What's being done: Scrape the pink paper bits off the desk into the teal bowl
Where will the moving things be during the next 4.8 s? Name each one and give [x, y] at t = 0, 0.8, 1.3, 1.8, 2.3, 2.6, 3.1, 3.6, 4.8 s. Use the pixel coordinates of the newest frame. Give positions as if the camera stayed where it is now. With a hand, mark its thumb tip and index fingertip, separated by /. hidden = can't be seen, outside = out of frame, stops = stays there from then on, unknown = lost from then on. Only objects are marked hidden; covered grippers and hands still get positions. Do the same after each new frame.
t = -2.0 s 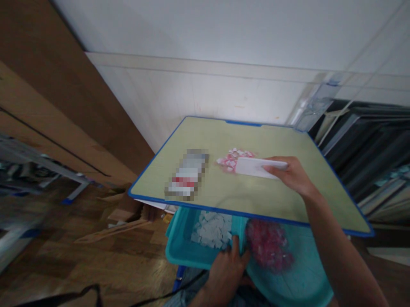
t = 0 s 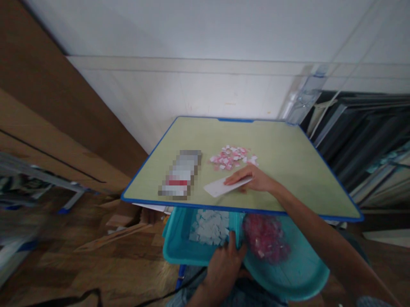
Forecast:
white plastic scraper card: [227, 185] [282, 171] [271, 171] [282, 172] [287, 169] [288, 175] [234, 189] [234, 189] [281, 162]
pink paper bit: hidden hidden [248, 175] [253, 177] [259, 196] stops
white paper bit: hidden hidden hidden [255, 174] [260, 172] [259, 172] [212, 199] [207, 203] hidden
right hand: [236, 188]/[229, 185] [289, 176]/[281, 172] [277, 172]/[271, 170] [286, 175]/[279, 174] [291, 173]/[284, 170] [291, 178]/[283, 176] [240, 189]/[233, 192] [237, 189]/[238, 190] [285, 166]/[280, 166]

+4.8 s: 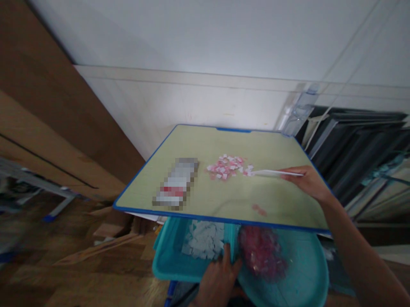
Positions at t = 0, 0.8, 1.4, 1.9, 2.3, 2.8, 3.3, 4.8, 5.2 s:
white plastic scraper card: [277, 173] [281, 190] [293, 199] [291, 188] [289, 206] [292, 207] [293, 207] [288, 278] [324, 260]
white paper bit: hidden [252, 193] [254, 203] stops
left hand: [238, 299]/[240, 260] [238, 297]/[239, 260] [236, 292]/[239, 260] [225, 274]/[238, 260] [232, 290]/[238, 259] [235, 296]/[239, 260] [238, 296]/[240, 260] [242, 292]/[241, 259] [238, 292]/[235, 259]
right hand: [281, 178]/[276, 177] [288, 191]/[280, 190] [303, 200]/[294, 200] [297, 188]/[295, 188] [294, 204]/[291, 201] [299, 207]/[299, 207] [300, 208]/[302, 208] [292, 277]/[289, 273] [330, 274]/[325, 265]

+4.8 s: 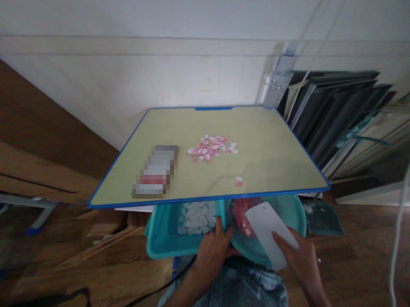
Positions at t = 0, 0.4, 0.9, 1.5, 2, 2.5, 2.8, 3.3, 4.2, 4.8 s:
white plastic scraper card: [272, 235] [299, 214] [273, 181] [283, 187] [300, 184] [294, 177] [292, 170] [297, 185] [294, 175] [288, 182]
pink paper bit: [238, 183] [238, 183] [238, 183] [252, 189] [267, 190] stops
white paper bit: [238, 178] [238, 178] [238, 178] [250, 185] [263, 184] [260, 179] [258, 173] stops
right hand: [275, 233]/[273, 230] [304, 224]/[300, 219] [276, 183]/[266, 182] [297, 189]/[283, 188] [311, 185]/[300, 185] [301, 176]/[291, 176] [299, 173]/[289, 172] [305, 186]/[293, 184] [302, 178]/[290, 176] [300, 185]/[287, 183]

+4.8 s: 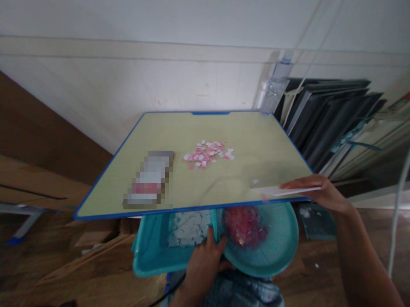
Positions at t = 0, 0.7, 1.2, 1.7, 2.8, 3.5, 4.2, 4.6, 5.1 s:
white plastic scraper card: [286, 191] [274, 189] [283, 201] [286, 205] [255, 187] [205, 194] [227, 181] [257, 158] [266, 164]
white paper bit: [256, 182] [256, 182] [256, 182] [256, 182] [227, 186] [181, 208] hidden hidden hidden
left hand: [226, 267]/[225, 239] [225, 266]/[225, 239] [226, 266]/[226, 239] [227, 267]/[226, 239] [228, 269]/[226, 240] [233, 272]/[228, 240] [232, 274]/[228, 241] [230, 272]/[228, 240] [229, 271]/[227, 238]
right hand: [298, 194]/[286, 192] [285, 191]/[275, 190] [294, 204]/[283, 202] [298, 210]/[285, 207] [261, 192]/[250, 188] [209, 193]/[204, 194] [231, 184]/[223, 182] [259, 159]/[255, 158] [271, 166]/[267, 165]

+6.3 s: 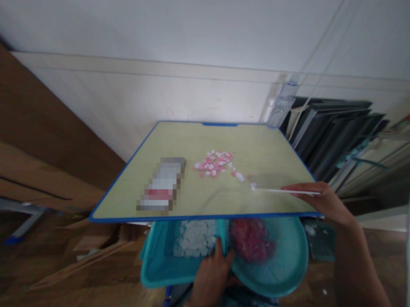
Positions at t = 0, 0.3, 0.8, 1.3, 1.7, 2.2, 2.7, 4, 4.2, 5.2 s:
white plastic scraper card: [287, 191] [290, 195] [295, 203] [296, 203] [285, 189] [282, 197] [293, 205] [285, 201] [286, 189] [289, 199]
white paper bit: [253, 186] [255, 189] [254, 189] [254, 189] [254, 189] [254, 189] [254, 189] [249, 202] [255, 185] [253, 194]
right hand: [295, 194]/[285, 192] [298, 198]/[286, 195] [303, 206]/[291, 204] [302, 203]/[292, 202] [291, 192]/[286, 190] [289, 199]/[282, 196] [301, 207]/[289, 205] [290, 203]/[279, 201] [290, 197]/[280, 194] [293, 201]/[283, 198]

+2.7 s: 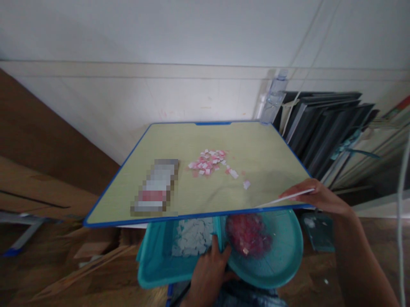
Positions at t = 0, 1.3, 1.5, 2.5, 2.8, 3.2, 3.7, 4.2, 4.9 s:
white plastic scraper card: [285, 199] [276, 195] [277, 183] [280, 193] [280, 195] [222, 214] [214, 198] [213, 205] [275, 180]
white paper bit: [247, 185] [242, 198] [248, 181] [246, 190] [245, 188] [196, 211] [191, 216] hidden hidden
left hand: [230, 278]/[230, 248] [231, 279]/[230, 249] [231, 279]/[230, 249] [232, 280]/[230, 248] [232, 279]/[230, 248] [234, 281]/[231, 249] [237, 283]/[232, 250] [237, 283]/[231, 249] [232, 282]/[230, 249]
right hand: [292, 200]/[282, 199] [280, 197]/[271, 195] [280, 191]/[272, 189] [284, 195]/[275, 192] [282, 198]/[271, 196] [233, 210]/[218, 212] [219, 198]/[220, 203] [218, 205]/[215, 208] [279, 184]/[276, 184]

